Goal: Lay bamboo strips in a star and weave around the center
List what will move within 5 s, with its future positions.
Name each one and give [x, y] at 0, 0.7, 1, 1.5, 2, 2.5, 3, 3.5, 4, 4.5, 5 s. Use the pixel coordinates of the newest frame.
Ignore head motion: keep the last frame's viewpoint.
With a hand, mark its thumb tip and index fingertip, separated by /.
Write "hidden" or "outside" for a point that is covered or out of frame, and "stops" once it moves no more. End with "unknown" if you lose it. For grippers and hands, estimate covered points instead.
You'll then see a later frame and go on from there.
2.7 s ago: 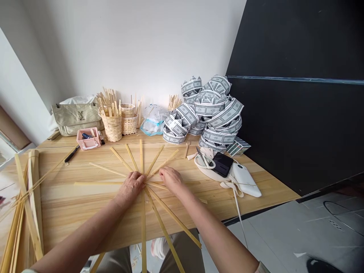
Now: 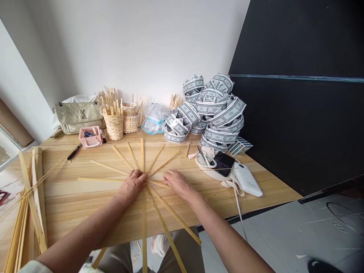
flat bamboo strip: [140, 180] [142, 181] [142, 181] [153, 181] [197, 178] [254, 162] [229, 168] [235, 179] stops
right hand: [165, 181]/[165, 182] [166, 181]/[167, 184] [168, 181]/[169, 184] [179, 182]/[179, 184] [221, 176]/[223, 178] [289, 179]/[296, 186] [229, 161]/[229, 165] [172, 215]/[164, 215] [190, 237]/[183, 238] [176, 246]/[178, 251] [187, 245]/[179, 245]

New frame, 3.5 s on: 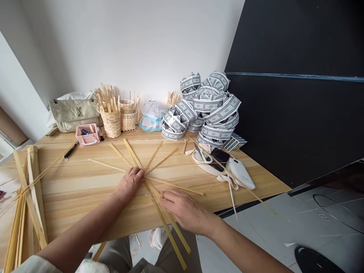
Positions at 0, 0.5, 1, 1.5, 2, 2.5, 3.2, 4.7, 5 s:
right hand: [171, 208]/[163, 209] [187, 229]/[181, 229] [174, 237]/[176, 242] [185, 235]/[177, 236] [188, 245]/[176, 240] [171, 250]/[175, 252] unknown

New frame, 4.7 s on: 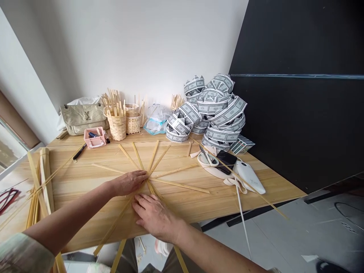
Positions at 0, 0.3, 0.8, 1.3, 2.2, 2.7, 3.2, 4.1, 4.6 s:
right hand: [136, 221]/[134, 207] [160, 183]/[158, 186] [153, 183]/[153, 182] [152, 192]/[149, 187] [176, 172]/[173, 174] [185, 171]/[182, 172] unknown

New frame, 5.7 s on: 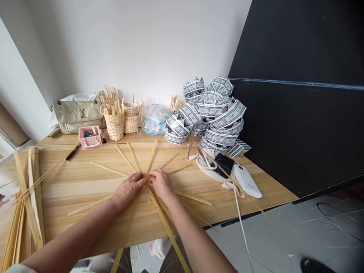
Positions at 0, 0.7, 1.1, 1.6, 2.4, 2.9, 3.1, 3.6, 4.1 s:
thin bamboo weaving strand: [189, 209] [192, 208] [196, 204] [196, 204] [195, 206] [196, 206] [197, 206] stops
right hand: [151, 178]/[147, 176] [155, 180]/[150, 178] [152, 179]/[147, 175] [153, 180]/[146, 178] [152, 181]/[152, 172] [149, 181]/[150, 171] [149, 181]/[150, 170] [156, 181]/[153, 171] [164, 183]/[162, 185]

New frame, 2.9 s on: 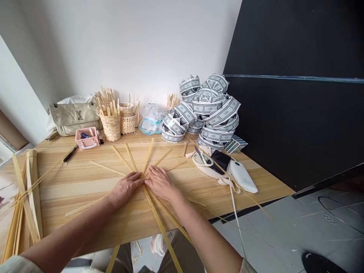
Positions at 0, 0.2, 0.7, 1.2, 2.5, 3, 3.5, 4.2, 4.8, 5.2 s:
thin bamboo weaving strand: [192, 202] [193, 203] [193, 204] [192, 205] [183, 213] [182, 215] [182, 217] [181, 217] [170, 222] [162, 244]
left hand: [139, 184]/[146, 180] [139, 184]/[146, 179] [140, 184]/[148, 182] [138, 184]/[146, 181] [139, 184]/[145, 180] [140, 184]/[143, 183] [139, 184]/[144, 184] [143, 188]/[143, 188] [146, 191]/[144, 187] [148, 190]/[145, 185]
right hand: [145, 180]/[147, 170] [146, 179]/[147, 169] [153, 179]/[150, 170] [161, 181]/[159, 183] [157, 189]/[153, 189] [161, 202]/[158, 198] [161, 201]/[155, 197] [164, 200]/[159, 199] [158, 199]/[160, 201] [149, 212]/[154, 207]

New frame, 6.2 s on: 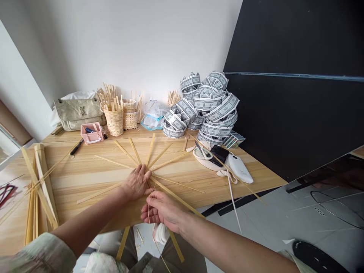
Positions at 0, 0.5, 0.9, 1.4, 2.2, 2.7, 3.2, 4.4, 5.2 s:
thin bamboo weaving strand: [152, 234] [106, 208] [121, 213] [160, 210] [131, 213] [159, 204] [142, 210] [100, 192] [166, 212]
left hand: [155, 189]/[149, 175] [147, 182]/[148, 178] [145, 180]/[148, 174] [139, 180]/[147, 177] [143, 174]/[147, 173] [141, 175]/[146, 171] [142, 175]/[147, 171] [138, 174]/[146, 169] [146, 173]/[148, 174]
right hand: [144, 197]/[146, 198] [160, 183]/[163, 186] [155, 176]/[155, 176] [151, 174]/[156, 174] [152, 174]/[156, 172] [150, 173]/[156, 173] [150, 172]/[157, 172] [150, 174]/[155, 172] [160, 173]/[158, 172]

